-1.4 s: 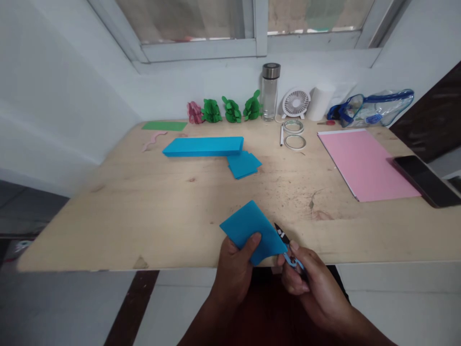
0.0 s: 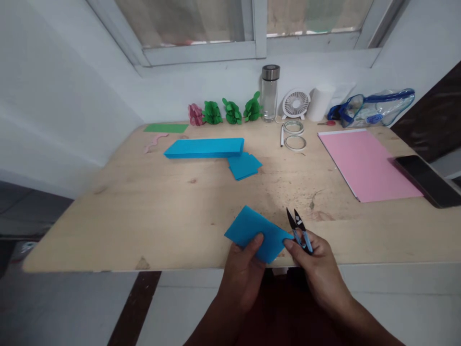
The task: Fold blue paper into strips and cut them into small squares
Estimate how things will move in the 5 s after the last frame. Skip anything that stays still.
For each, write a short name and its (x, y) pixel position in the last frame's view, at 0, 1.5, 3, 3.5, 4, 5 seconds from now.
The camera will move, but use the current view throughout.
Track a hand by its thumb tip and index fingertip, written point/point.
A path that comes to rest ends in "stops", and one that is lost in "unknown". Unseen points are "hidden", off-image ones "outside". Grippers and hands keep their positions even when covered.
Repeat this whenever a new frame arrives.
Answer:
folded blue paper piece: (257, 234) (274, 212) (251, 201) stops
blue-handled thread snips: (300, 233) (297, 208) (283, 242) (282, 241) (283, 240) (287, 236)
left hand: (260, 232)/(260, 227) (253, 216)/(258, 209) (250, 210)/(249, 211) (251, 211)/(250, 212) (253, 212)/(250, 210) (256, 215)/(252, 213)
right hand: (284, 240)/(289, 251) (285, 217)/(302, 229) (287, 235)/(272, 256) (285, 234)/(273, 255) (286, 232)/(273, 254) (288, 226)/(275, 246)

